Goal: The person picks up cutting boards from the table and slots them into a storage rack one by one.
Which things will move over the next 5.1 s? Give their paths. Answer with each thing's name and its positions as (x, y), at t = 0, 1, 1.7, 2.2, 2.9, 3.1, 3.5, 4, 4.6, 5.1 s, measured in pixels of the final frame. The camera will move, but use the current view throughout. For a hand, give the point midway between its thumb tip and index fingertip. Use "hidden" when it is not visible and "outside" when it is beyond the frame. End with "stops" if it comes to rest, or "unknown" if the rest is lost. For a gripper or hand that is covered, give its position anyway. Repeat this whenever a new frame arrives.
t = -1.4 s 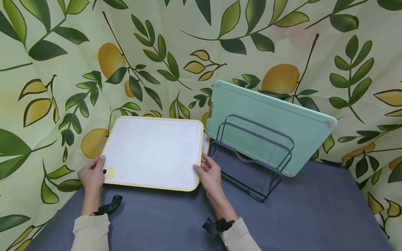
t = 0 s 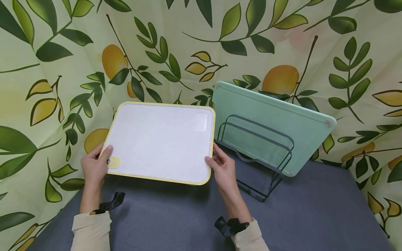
white cutting board with yellow rim: (160, 142) (175, 139) (194, 130) (213, 124) (240, 114) (248, 110) (267, 103) (286, 94) (290, 90) (290, 89)
left hand: (107, 144) (121, 144) (138, 133) (155, 124) (179, 112) (186, 108) (200, 101) (213, 92) (218, 88) (219, 89)
right hand: (211, 151) (229, 151) (250, 146) (268, 144) (301, 138) (312, 135) (333, 131) (352, 124) (355, 120) (352, 118)

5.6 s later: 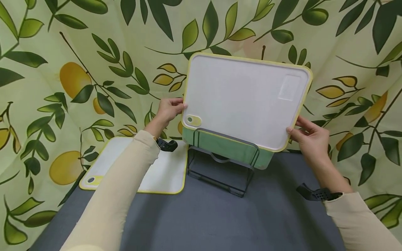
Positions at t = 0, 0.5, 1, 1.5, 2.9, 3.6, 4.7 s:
white cutting board with yellow rim: (245, 100) (241, 110) (240, 114) (240, 115) (237, 127) (235, 133) (234, 137)
left hand: (187, 101) (187, 108) (187, 113) (187, 114) (185, 125) (184, 132) (179, 142)
right hand: (295, 121) (292, 128) (290, 131) (288, 133) (284, 146) (280, 154) (283, 154)

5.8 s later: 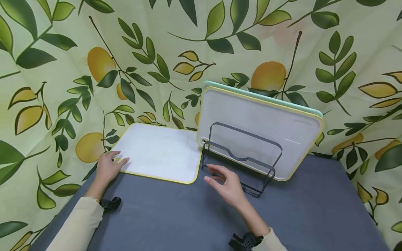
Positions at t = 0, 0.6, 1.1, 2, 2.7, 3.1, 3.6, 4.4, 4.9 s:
white cutting board with yellow rim: (160, 152) (159, 152) (158, 153) (159, 156) (167, 157) (167, 157) (166, 159) (161, 161) (158, 164)
left hand: (122, 156) (117, 160) (115, 162) (110, 163) (117, 164) (117, 163) (114, 162) (107, 161) (107, 165)
right hand: (207, 174) (194, 174) (196, 175) (200, 175) (210, 174) (212, 174) (214, 173) (213, 173) (210, 174)

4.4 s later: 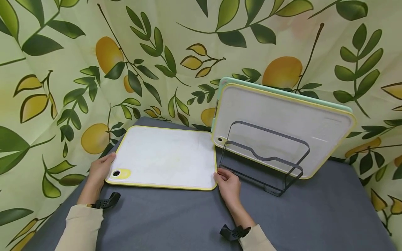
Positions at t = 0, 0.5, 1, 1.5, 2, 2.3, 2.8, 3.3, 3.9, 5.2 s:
white cutting board with yellow rim: (165, 157) (162, 160) (157, 162) (157, 163) (157, 163) (157, 164) (157, 164) (156, 163) (156, 164) (156, 160)
left hand: (111, 154) (112, 159) (105, 163) (103, 165) (103, 166) (103, 166) (100, 167) stops
right hand: (218, 172) (216, 173) (211, 173) (207, 165) (206, 166) (205, 166) (208, 165) (208, 167) (208, 168) (212, 162)

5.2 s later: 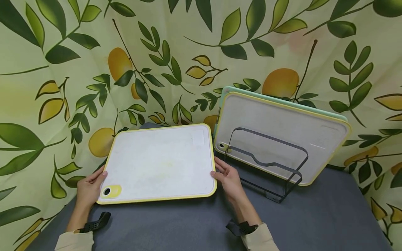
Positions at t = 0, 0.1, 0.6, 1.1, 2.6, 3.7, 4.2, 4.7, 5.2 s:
white cutting board with yellow rim: (160, 163) (160, 163) (161, 161) (162, 158) (195, 138) (232, 133) (249, 125) (268, 119) (278, 116)
left hand: (103, 170) (103, 170) (104, 167) (104, 162) (134, 134) (167, 124) (181, 115) (196, 109) (206, 105)
right hand: (213, 166) (214, 166) (217, 165) (221, 169) (264, 156) (307, 159) (327, 157) (344, 156) (357, 154)

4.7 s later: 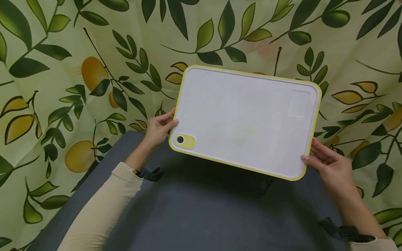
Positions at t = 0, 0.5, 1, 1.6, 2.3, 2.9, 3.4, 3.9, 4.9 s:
white cutting board with yellow rim: (245, 120) (254, 116) (260, 112) (265, 111) (263, 112) (261, 114) (262, 118) (260, 125) (254, 142)
left hand: (177, 114) (187, 109) (190, 105) (195, 106) (196, 108) (196, 110) (195, 113) (194, 120) (192, 138)
right hand: (310, 147) (320, 145) (324, 140) (327, 139) (324, 141) (323, 143) (321, 147) (318, 154) (308, 172)

